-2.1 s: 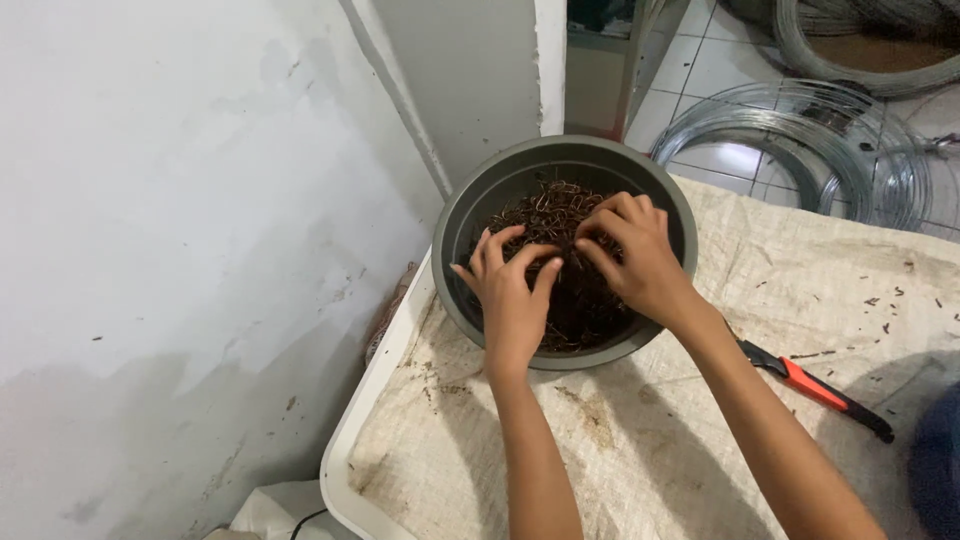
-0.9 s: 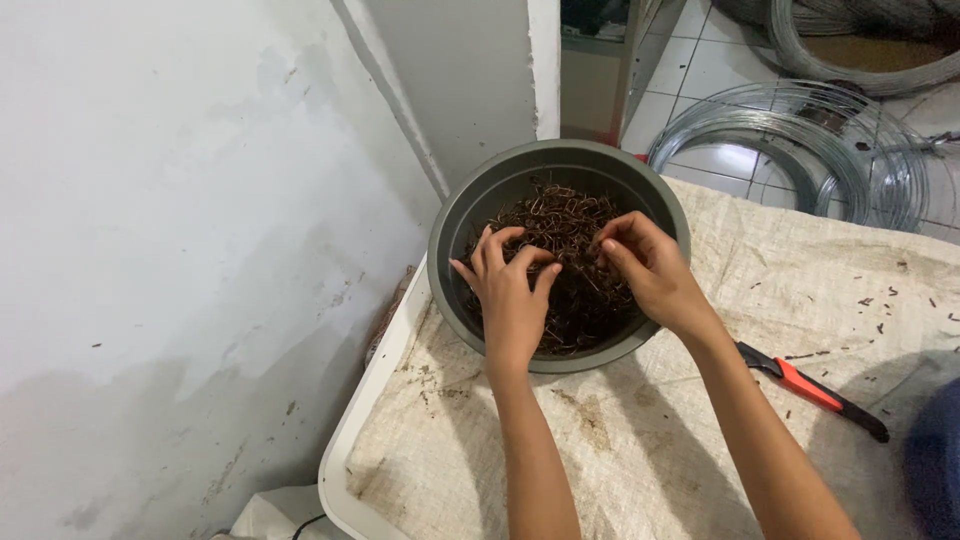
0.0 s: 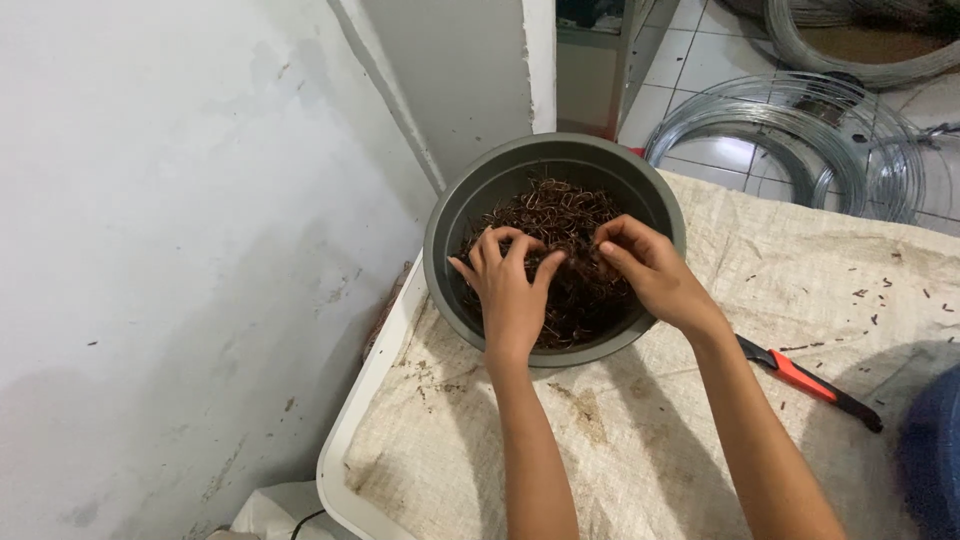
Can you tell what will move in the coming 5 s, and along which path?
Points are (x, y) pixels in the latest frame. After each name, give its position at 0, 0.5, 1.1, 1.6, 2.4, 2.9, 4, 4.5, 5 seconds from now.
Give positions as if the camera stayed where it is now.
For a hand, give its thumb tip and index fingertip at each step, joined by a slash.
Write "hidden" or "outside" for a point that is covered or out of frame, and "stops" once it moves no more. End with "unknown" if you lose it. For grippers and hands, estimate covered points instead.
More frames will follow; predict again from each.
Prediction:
left hand: (561, 248)/(543, 257) (552, 251)/(545, 251) (551, 239)/(540, 245) (553, 242)/(541, 249) (578, 260)/(566, 242) (567, 247)/(565, 250) (531, 250)/(531, 255) (554, 252)/(543, 247) (557, 249)/(549, 255)
right hand: (601, 243)/(590, 245) (600, 244)/(592, 242) (586, 255)/(581, 250) (580, 260)/(583, 261) (608, 243)/(601, 247) (600, 252)/(596, 258) (609, 241)/(601, 249) (597, 241)/(596, 241) (599, 246)/(599, 245)

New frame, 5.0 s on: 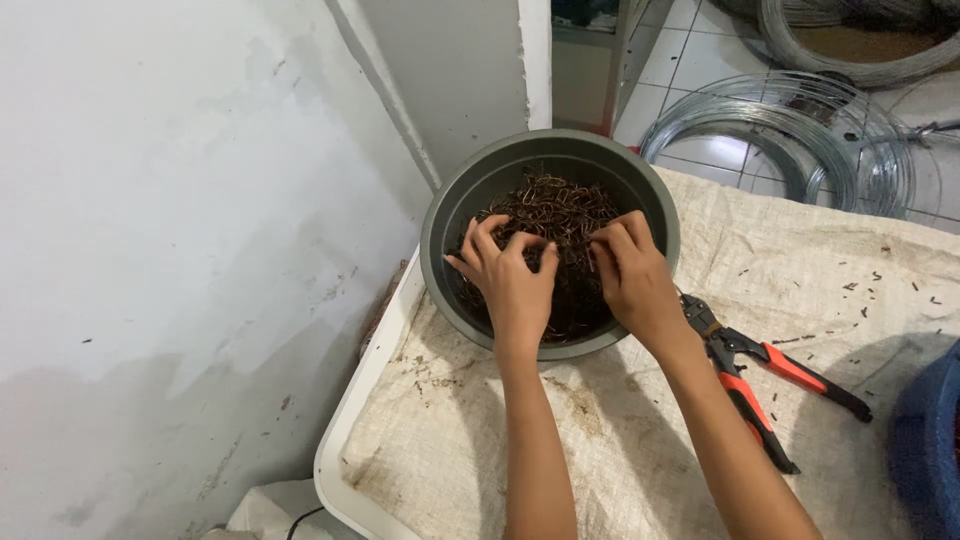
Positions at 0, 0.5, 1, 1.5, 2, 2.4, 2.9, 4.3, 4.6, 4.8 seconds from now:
black and orange wire cutters: (741, 353) (741, 353) (741, 353) (741, 353) (723, 353) (717, 354) (716, 342) (719, 325) (730, 331) (757, 335)
small bent piece of copper wire: hidden hidden (741, 307) (754, 314) (745, 306) (769, 327) (763, 315) (727, 306) stops
left hand: (552, 245)/(545, 252) (575, 243)/(564, 244) (753, 328)/(733, 310) (756, 310)/(750, 307) (744, 306)/(735, 302) (774, 326)/(765, 320) (768, 309)/(757, 300) (737, 288)/(727, 284) (737, 288)/(727, 282) (731, 286)/(718, 278)
right hand: (593, 242)/(594, 241) (633, 238)/(632, 235) (749, 304)/(751, 304) (766, 317)/(756, 311) (732, 381)/(769, 351) (733, 421)/(784, 361) (759, 400)/(785, 366) (741, 378)/(748, 361) (742, 377)/(752, 358) (764, 377)/(777, 357)

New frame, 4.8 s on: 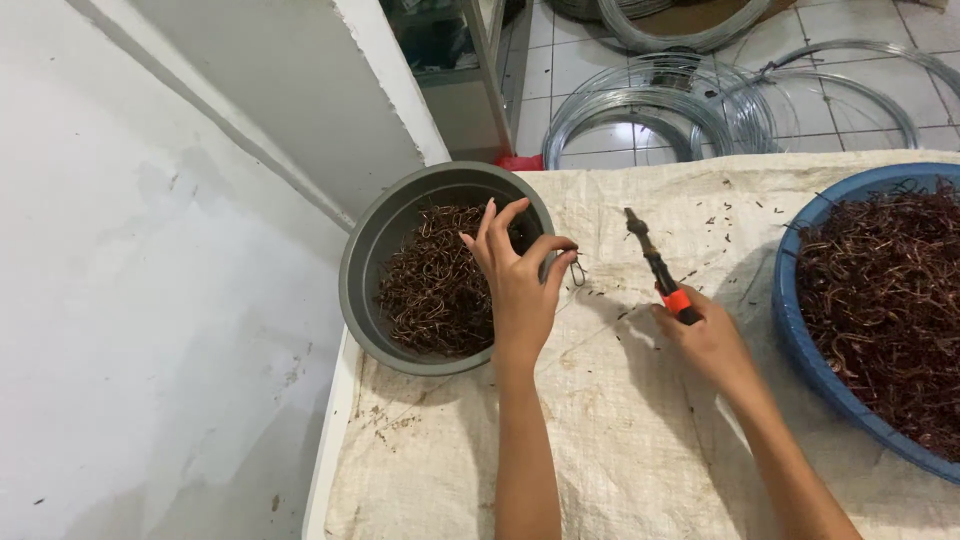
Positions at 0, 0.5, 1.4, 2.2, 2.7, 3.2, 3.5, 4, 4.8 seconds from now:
black and orange wire cutters: (666, 283) (665, 285) (672, 270) (659, 277) (665, 278) (647, 294) (661, 308) (662, 296) (669, 282)
small bent piece of copper wire: (578, 268) (577, 270) (574, 268) (574, 268) (584, 270) (590, 257) (608, 255) (602, 248) (608, 245)
left hand: (577, 252)/(567, 248) (577, 251)/(567, 248) (578, 247)/(572, 248) (578, 248)/(571, 249) (587, 249)/(581, 250) (593, 241)/(585, 244) (608, 238)/(608, 241) (594, 233)/(596, 239) (606, 236)/(597, 236)
right hand: (655, 317)/(666, 297) (675, 322)/(679, 295) (676, 316)/(686, 298) (660, 325)/(669, 333) (635, 310)/(648, 329) (638, 332)/(649, 326) (648, 332)/(666, 347) (641, 315)/(661, 337) (636, 315)/(643, 322)

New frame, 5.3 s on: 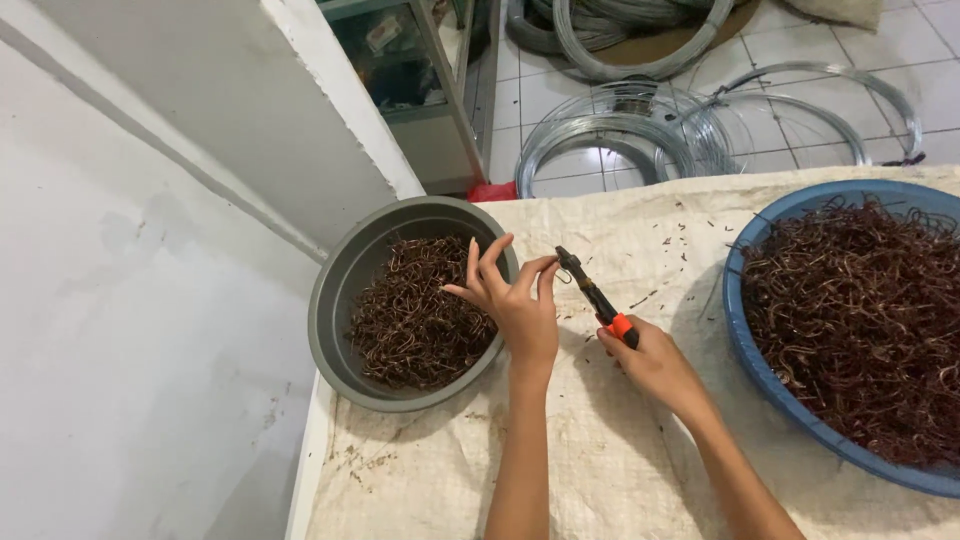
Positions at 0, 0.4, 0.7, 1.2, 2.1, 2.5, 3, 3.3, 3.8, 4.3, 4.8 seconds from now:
small bent piece of copper wire: (562, 272) (553, 274) (549, 279) (540, 286) (549, 280) (550, 279) (552, 279) (560, 277) (566, 262) (556, 274) (553, 277)
right hand: (600, 339)/(608, 347) (601, 349)/(606, 349) (599, 350)/(601, 345) (603, 355)/(603, 352) (600, 346)/(612, 356) (608, 348)/(625, 359) (611, 352)/(614, 353) (611, 350)/(610, 352) (613, 339)/(620, 354) stops

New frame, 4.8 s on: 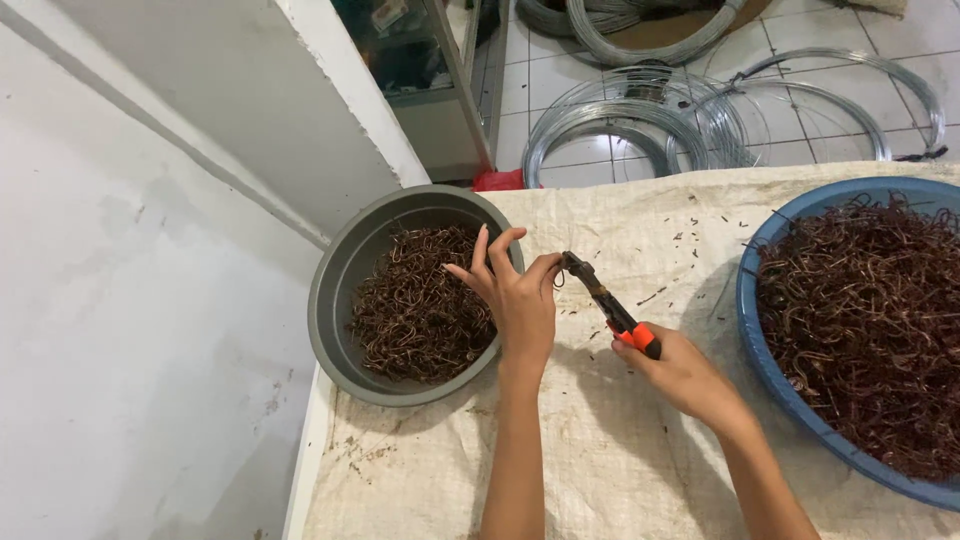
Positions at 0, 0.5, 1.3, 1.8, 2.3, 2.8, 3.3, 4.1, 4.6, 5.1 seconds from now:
small bent piece of copper wire: (559, 273) (565, 273) (568, 272) (565, 267) (560, 270) (559, 273) (554, 270) (571, 258) (581, 255) (579, 245)
left hand: (562, 261)/(559, 262) (569, 264)/(563, 261) (565, 265)/(558, 261) (569, 266)/(559, 273) (558, 268)/(563, 291) (560, 272)/(565, 299) (558, 267)/(559, 298) (552, 263)/(552, 257) (562, 259)/(555, 257) (567, 259)/(559, 260)
right hand: (620, 350)/(629, 359) (618, 358)/(621, 356) (615, 359)/(622, 359) (612, 354)/(616, 355) (617, 361)/(615, 353) (615, 357)/(613, 348) (608, 355)/(610, 343) (613, 358)/(614, 356) (614, 354)/(620, 356) (613, 348)/(622, 355)

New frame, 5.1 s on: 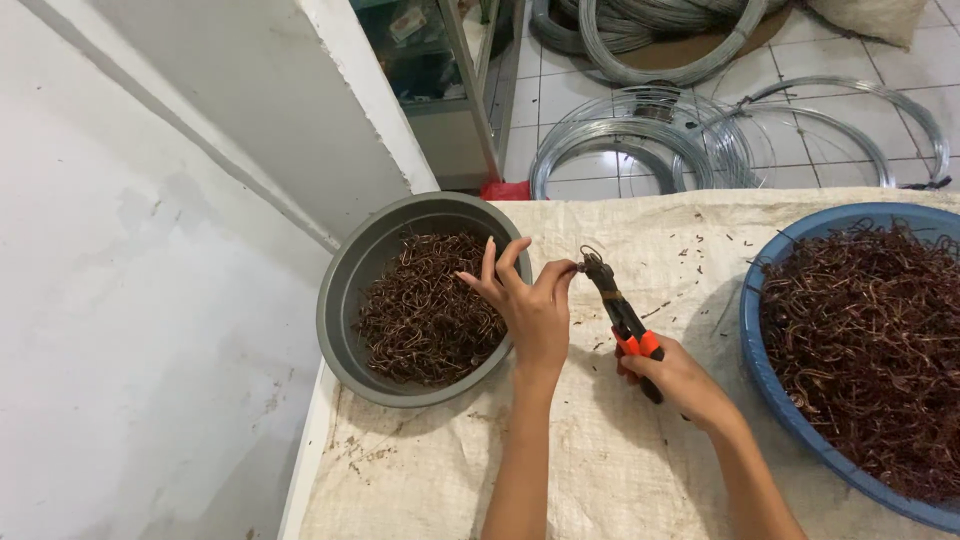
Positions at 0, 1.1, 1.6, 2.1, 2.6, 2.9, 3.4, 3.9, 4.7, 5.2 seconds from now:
small bent piece of copper wire: (588, 255) (587, 255) (587, 255) (581, 261) (569, 265) (565, 271) stops
left hand: (575, 268)/(568, 268) (579, 267)/(572, 269) (581, 269)/(574, 270) (578, 276)/(570, 275) (571, 282)/(566, 280) (567, 284)/(565, 283) (567, 283)/(564, 282) stops

